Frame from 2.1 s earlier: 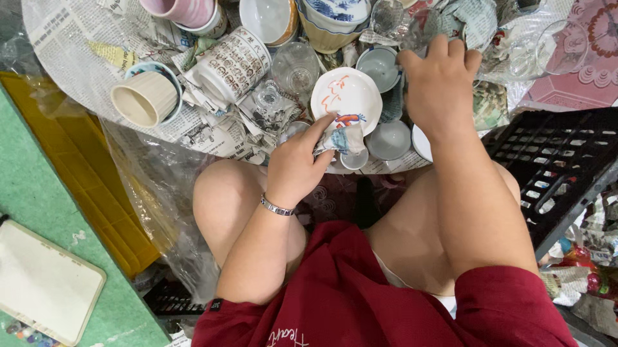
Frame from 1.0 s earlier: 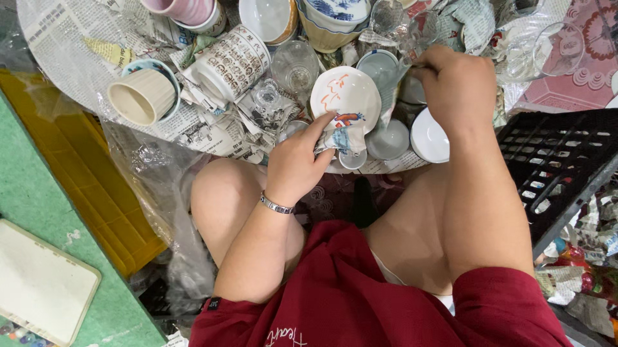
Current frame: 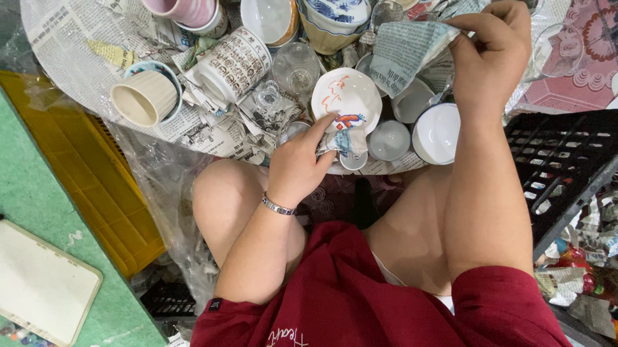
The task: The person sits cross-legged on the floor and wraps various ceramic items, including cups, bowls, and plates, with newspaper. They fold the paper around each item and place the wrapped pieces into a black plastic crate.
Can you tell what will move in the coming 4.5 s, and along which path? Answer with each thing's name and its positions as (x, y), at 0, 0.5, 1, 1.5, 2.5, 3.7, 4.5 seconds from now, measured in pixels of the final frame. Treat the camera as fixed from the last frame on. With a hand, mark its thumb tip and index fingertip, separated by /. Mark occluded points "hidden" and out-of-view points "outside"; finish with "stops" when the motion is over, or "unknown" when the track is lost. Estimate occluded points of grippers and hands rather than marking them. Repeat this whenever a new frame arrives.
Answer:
blue-tinted newspaper sheet: (410, 53) (438, 39) (472, 117) (330, 276) (335, 263) (344, 276) (350, 253)
small crumpled newspaper scrap: (343, 141) (342, 144) (292, 161) hidden hidden hidden hidden
left hand: (334, 152)/(334, 113) (334, 152)/(334, 112) (291, 155)/(296, 147) (372, 217)/(349, 181) (328, 233)/(329, 218) (320, 242)/(333, 222) (320, 244)/(337, 227)
right hand: (455, 39)/(454, 26) (497, 17)/(505, 11) (516, 115)/(528, 86) (355, 262)/(357, 252) unknown

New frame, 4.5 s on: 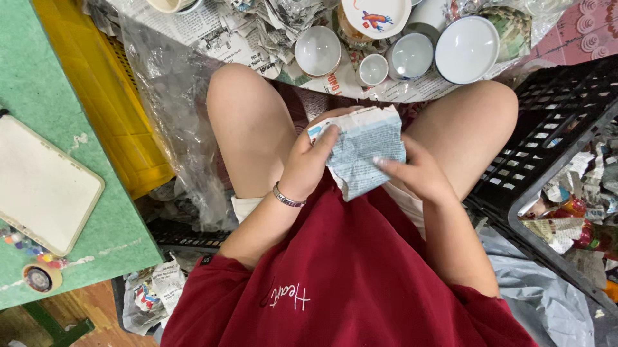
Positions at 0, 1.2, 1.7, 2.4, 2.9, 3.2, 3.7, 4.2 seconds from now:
blue-tinted newspaper sheet: (362, 149) (373, 165) (374, 167) (372, 166) (354, 130) (359, 131) (364, 150) (351, 159)
left hand: (336, 126)/(353, 114) (341, 162)/(359, 145) (362, 171)/(360, 163) (345, 156)/(362, 149) (341, 139)/(340, 137) (349, 141)/(353, 140) (358, 167)/(367, 157) (352, 168)/(349, 132)
right hand: (377, 162)/(378, 136) (401, 167)/(402, 121) (389, 156)/(384, 148) (393, 169)/(377, 166) (439, 141)/(435, 123) (368, 160)/(380, 123) (365, 161)/(365, 136) (361, 166)/(361, 142)

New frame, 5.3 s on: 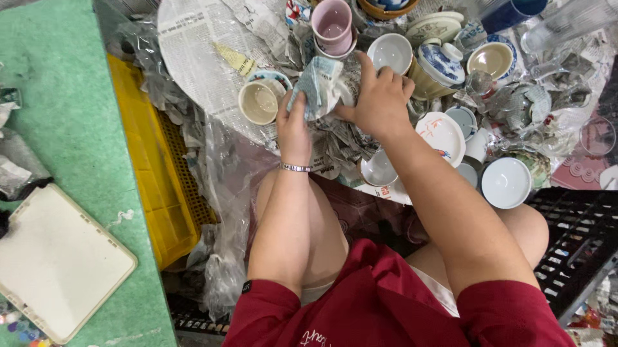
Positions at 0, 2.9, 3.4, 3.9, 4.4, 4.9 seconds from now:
blue-tinted newspaper sheet: (317, 87) (337, 86) (337, 84) (338, 85) (342, 79) (329, 88)
left hand: (296, 95)/(295, 87) (337, 101)/(335, 87) (337, 98)/(336, 84) (338, 109)/(338, 86) (327, 111)/(312, 93) (310, 123)/(294, 108)

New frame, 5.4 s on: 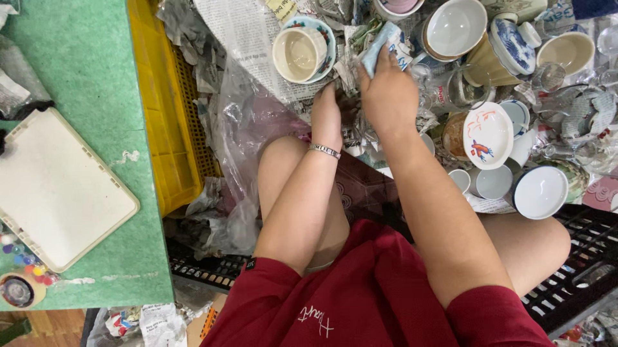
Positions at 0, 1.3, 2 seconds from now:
left hand: (331, 82)/(341, 79) (355, 83)/(350, 70) (397, 81)/(391, 51)
right hand: (358, 64)/(391, 41) (356, 86)/(398, 34) outside

